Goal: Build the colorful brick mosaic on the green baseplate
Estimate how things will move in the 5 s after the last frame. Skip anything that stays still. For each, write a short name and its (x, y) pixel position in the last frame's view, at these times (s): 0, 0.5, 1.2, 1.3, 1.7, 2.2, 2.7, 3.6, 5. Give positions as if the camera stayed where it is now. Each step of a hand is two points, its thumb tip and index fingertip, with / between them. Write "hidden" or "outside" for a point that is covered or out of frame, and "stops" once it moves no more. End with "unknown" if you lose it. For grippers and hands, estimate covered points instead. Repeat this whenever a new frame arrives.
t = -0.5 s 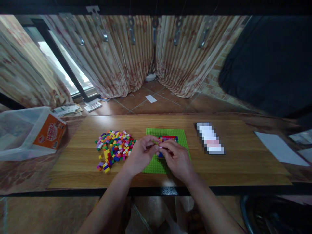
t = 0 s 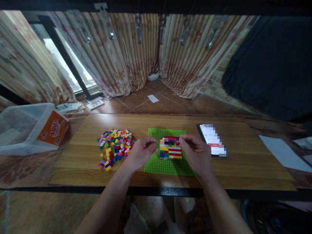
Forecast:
left hand: (158, 145)/(159, 147) (156, 146)/(160, 148) (156, 148)/(161, 150) (157, 148)/(162, 150) (157, 148)/(161, 150) (157, 146)/(160, 146) (163, 143)/(164, 141) (164, 143)/(163, 143) (160, 147)/(163, 146)
right hand: (180, 141)/(178, 139) (177, 142)/(175, 142) (170, 144)/(171, 141) (170, 144)/(171, 140) (170, 144)/(171, 140) (174, 141)/(174, 138) (164, 147)/(160, 143) (169, 145)/(166, 143) (171, 143)/(173, 138)

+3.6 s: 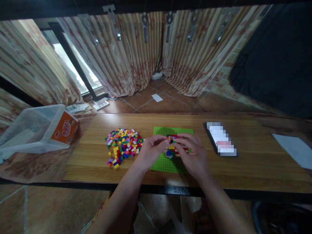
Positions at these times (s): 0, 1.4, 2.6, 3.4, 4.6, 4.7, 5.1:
small yellow brick: hidden hidden hidden hidden (187, 137) (194, 135) (182, 141)
left hand: (171, 142)/(170, 141) (167, 146)/(169, 145) (140, 152)/(142, 150) (144, 145)/(145, 146) (172, 144)/(172, 144) (168, 142)/(168, 142) (166, 143)/(167, 144)
right hand: (176, 143)/(173, 141) (178, 142)/(179, 137) (182, 139)/(183, 136) (183, 138)/(182, 137) (189, 139)/(186, 139) (193, 137)/(190, 137) (184, 142)/(181, 142)

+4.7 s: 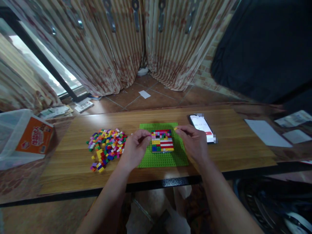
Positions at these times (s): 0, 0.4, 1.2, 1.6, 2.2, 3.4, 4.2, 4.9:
small yellow brick: (176, 129) (167, 136) (166, 137) (164, 134) hidden hidden hidden hidden
right hand: (175, 131)/(173, 131) (168, 137)/(165, 137) (167, 136)/(169, 137) (165, 133)/(167, 130) (163, 134)/(165, 129) (172, 135)/(171, 135) (168, 137)/(168, 138) (165, 136)/(169, 132)

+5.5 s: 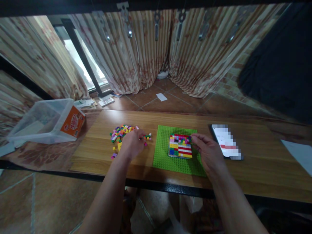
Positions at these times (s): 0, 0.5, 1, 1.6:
left hand: (143, 139)/(146, 138) (152, 137)/(154, 140) (178, 142)/(180, 142) (184, 144)/(188, 142)
right hand: (192, 137)/(193, 136) (195, 136)/(195, 135) (185, 142)/(182, 140) (187, 143)/(184, 142)

